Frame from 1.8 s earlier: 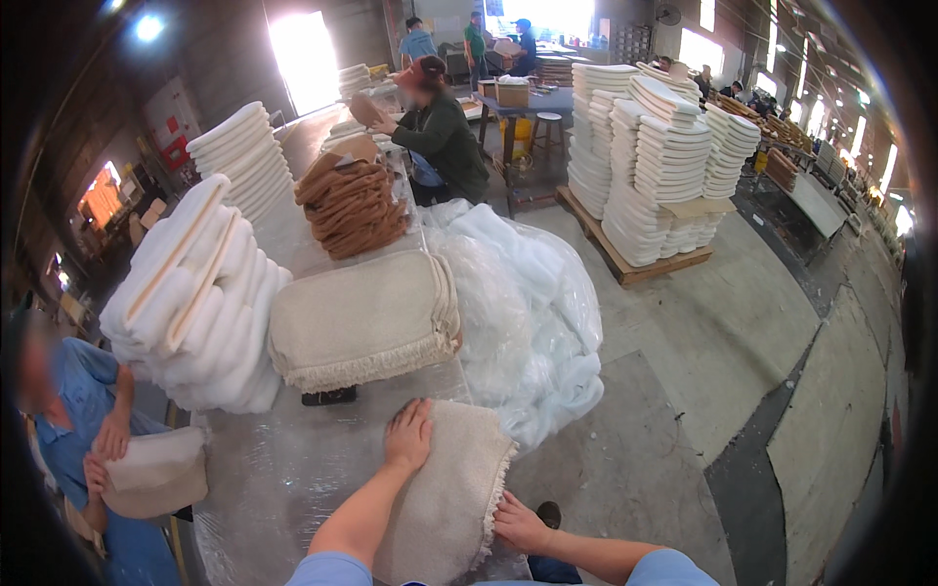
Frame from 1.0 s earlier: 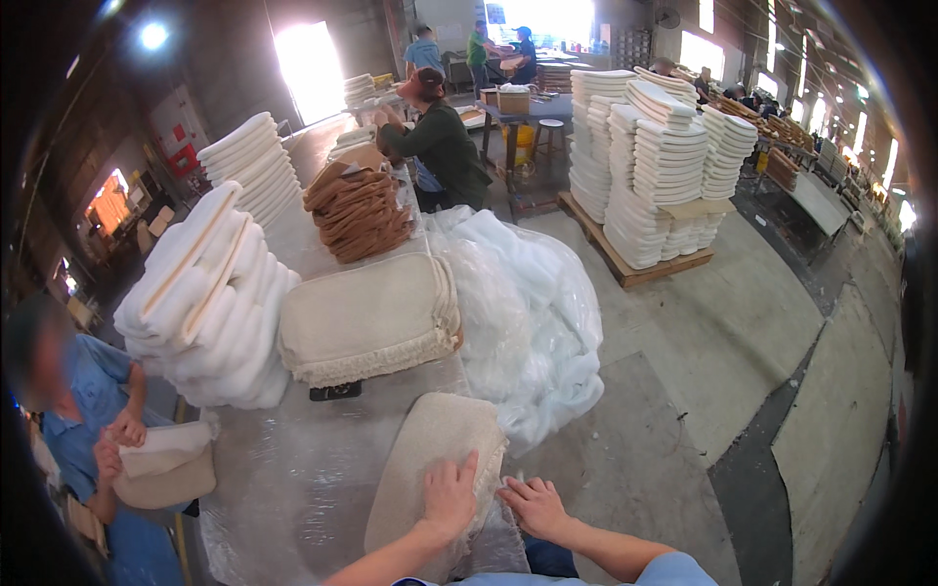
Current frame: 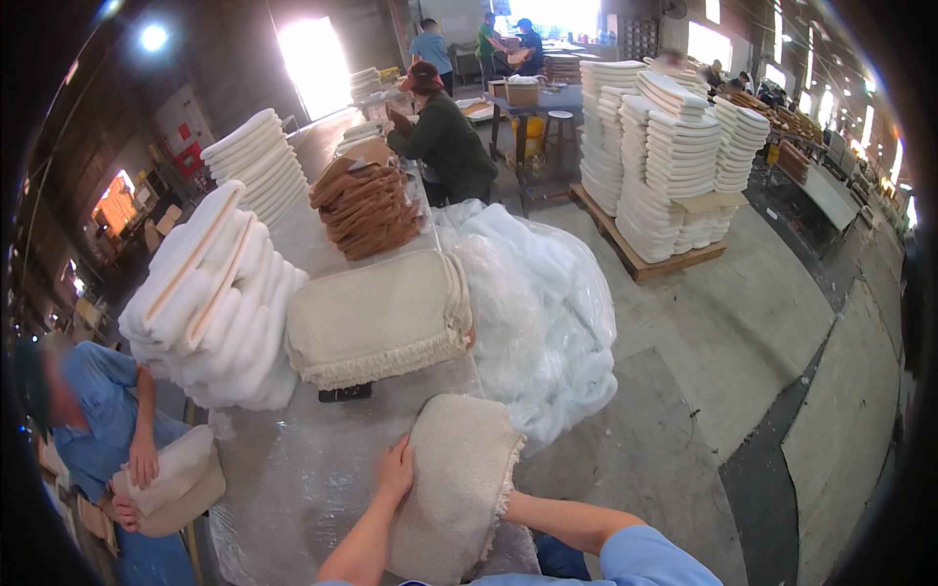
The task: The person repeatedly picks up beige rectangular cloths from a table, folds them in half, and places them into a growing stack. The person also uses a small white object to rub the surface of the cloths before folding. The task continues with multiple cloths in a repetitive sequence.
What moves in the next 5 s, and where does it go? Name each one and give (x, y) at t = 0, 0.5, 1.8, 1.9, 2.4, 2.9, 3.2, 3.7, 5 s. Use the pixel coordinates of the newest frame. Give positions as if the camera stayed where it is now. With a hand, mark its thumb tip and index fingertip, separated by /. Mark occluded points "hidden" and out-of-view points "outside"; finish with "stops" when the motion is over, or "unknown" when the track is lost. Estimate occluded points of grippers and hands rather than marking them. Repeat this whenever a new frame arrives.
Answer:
wad of white stuffing fiber: hidden hidden hidden hidden hidden (532, 541) (528, 529) (485, 542) (379, 481)
left hand: (410, 443)/(407, 428) (412, 445)/(408, 430) (413, 447)/(410, 432) (413, 445)/(410, 429) (413, 444)/(410, 430) (442, 464)/(428, 440) (540, 528)/(541, 493) (492, 546)/(497, 531) (398, 477)/(392, 474)
right hand: (464, 512)/(448, 497) (465, 513)/(450, 499) (466, 518)/(450, 504) (465, 517)/(450, 504) (476, 525)/(460, 509) (536, 546)/(531, 542) (536, 513)/(527, 511) (513, 497)/(511, 496) unknown

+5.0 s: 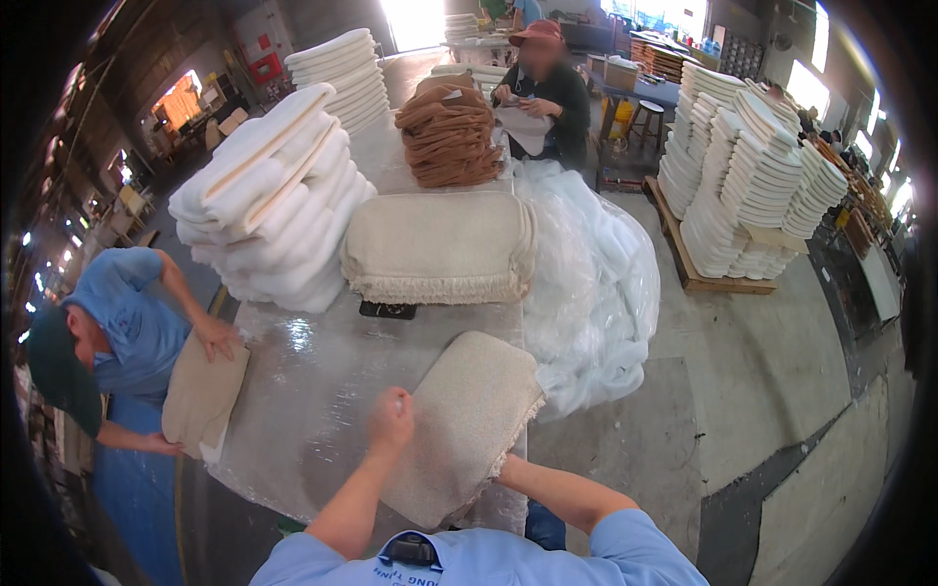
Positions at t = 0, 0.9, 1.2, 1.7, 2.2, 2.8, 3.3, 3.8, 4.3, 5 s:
wad of white stuffing fiber: (399, 404) hidden hidden hidden (464, 492) (479, 474) (475, 486) (469, 441) (509, 471) (439, 411)
left hand: (419, 405)/(413, 401) (412, 400)/(407, 398) (410, 402)/(403, 402) (422, 413)/(416, 401) (462, 500)/(484, 486) (483, 486)/(480, 476) (471, 482)/(473, 473) (471, 445)/(462, 429) (500, 475)/(502, 461) (441, 414)/(445, 386)

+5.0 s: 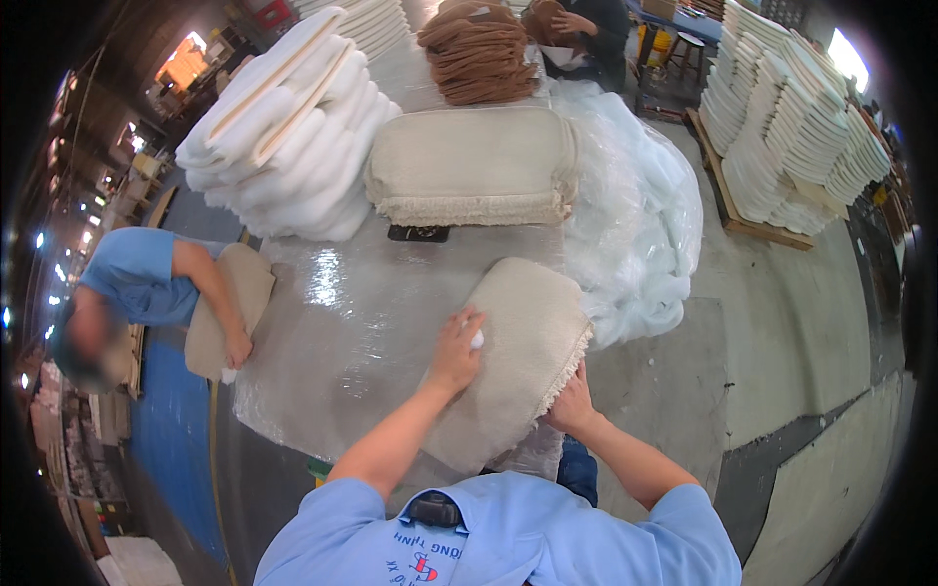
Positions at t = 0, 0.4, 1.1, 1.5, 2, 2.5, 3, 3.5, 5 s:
wad of white stuffing fiber: (476, 340) (476, 334) (556, 381) (552, 382) (553, 387) (499, 319) (507, 305) (512, 307) (472, 404)
left hand: (478, 343)/(483, 313) (481, 339)/(483, 314) (547, 386)/(553, 369) (544, 387)/(551, 370) (548, 392)/(553, 374) (508, 334)/(509, 317) (505, 310)/(519, 281) (510, 311)/(523, 284) (477, 407)/(481, 372)
right hand: (532, 399)/(529, 363) (532, 378)/(527, 340) (533, 378)/(526, 347) (538, 381)/(526, 358) (531, 399)/(516, 377) (509, 384)/(497, 358) (497, 407)/(485, 379) (488, 429)/(475, 402) (579, 412)/(574, 402)

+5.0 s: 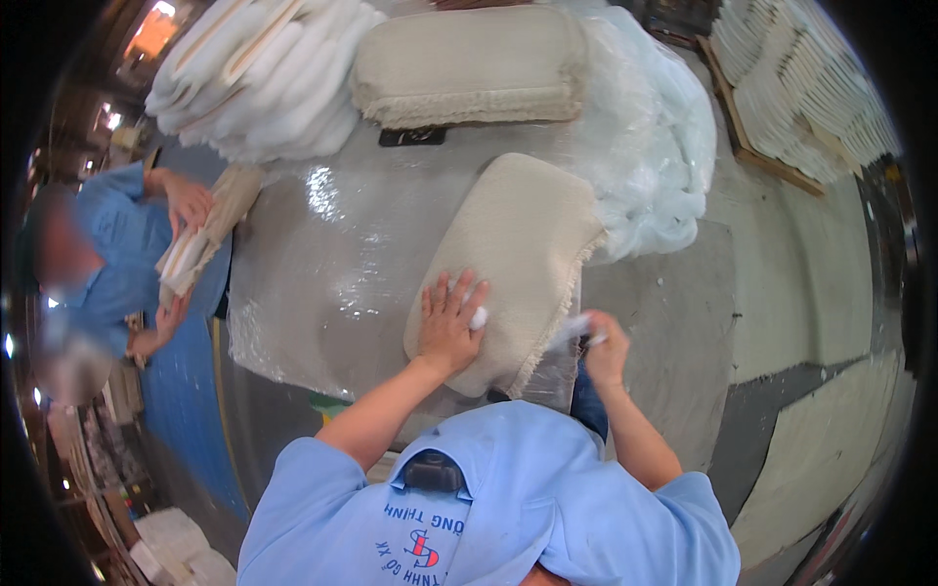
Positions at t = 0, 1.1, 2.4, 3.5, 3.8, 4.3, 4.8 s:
wad of white stuffing fiber: (478, 318) (532, 289) (518, 288) (490, 211) (504, 217) (516, 182) (507, 186)
left hand: (483, 321)/(486, 282) (535, 291)/(556, 263) (533, 313)/(530, 300) (521, 228)/(518, 204) (533, 233)/(534, 204) (540, 197)/(545, 173) (537, 206)/(539, 181)
right hand: (593, 326)/(587, 316) (633, 338)/(626, 339) (541, 329)/(530, 315) (592, 276)/(587, 267) (641, 272)/(641, 275) (609, 267)/(618, 252) (623, 368)/(627, 373)

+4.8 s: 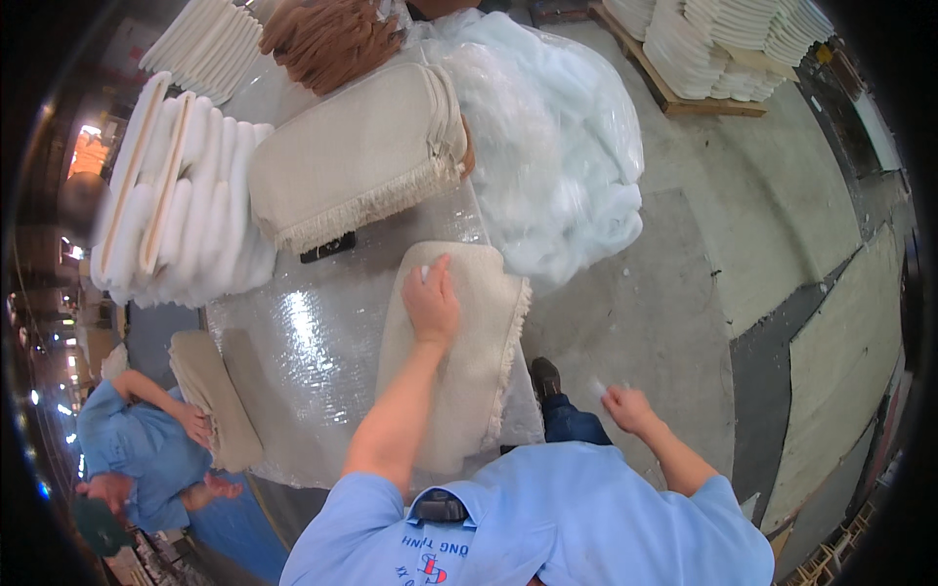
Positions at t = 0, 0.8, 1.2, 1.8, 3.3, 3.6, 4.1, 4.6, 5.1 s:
wad of white stuffing fiber: (424, 272) (482, 449) (461, 415) (441, 409) (504, 421) (456, 411) (457, 431) (457, 448) (459, 442)
left hand: (458, 281)/(452, 256) (485, 451)/(476, 442) (470, 415)/(460, 411) (454, 411)/(435, 404) (499, 422)/(491, 414) (459, 414)/(446, 394) (450, 401)/(436, 372) (439, 445)/(427, 439) (442, 441)/(433, 433)
right hand: (591, 396)/(598, 398) (494, 378)/(495, 384) (498, 406)/(494, 386) (480, 413)/(475, 404) (496, 407)/(477, 401) (474, 396)/(457, 387) (450, 385)/(427, 368) (435, 396)/(406, 363) (472, 421)/(436, 397)

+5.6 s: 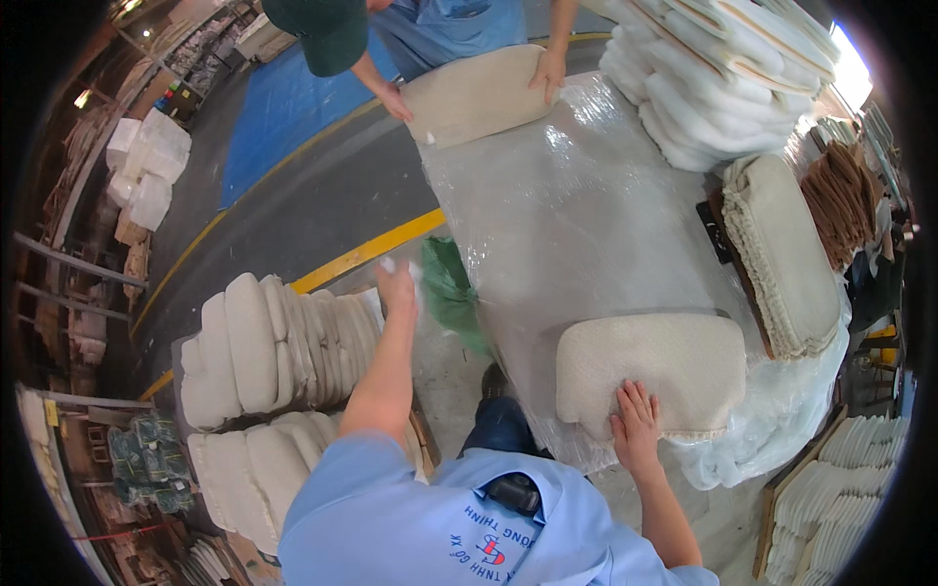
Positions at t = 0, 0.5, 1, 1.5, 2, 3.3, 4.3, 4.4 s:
left hand: (407, 261)/(396, 254) (477, 299)/(483, 294) (481, 274)/(485, 273) (671, 384)/(692, 348) (621, 414)/(645, 378) (588, 332)/(562, 289) (621, 347)/(629, 307) (619, 358)/(630, 316)
right hand: (615, 420)/(619, 391) (636, 440)/(657, 427) (656, 424)/(648, 429) (707, 373)/(734, 356) (688, 367)/(715, 345) (668, 334)/(691, 311) (641, 362)/(656, 338) (663, 354)/(684, 332)

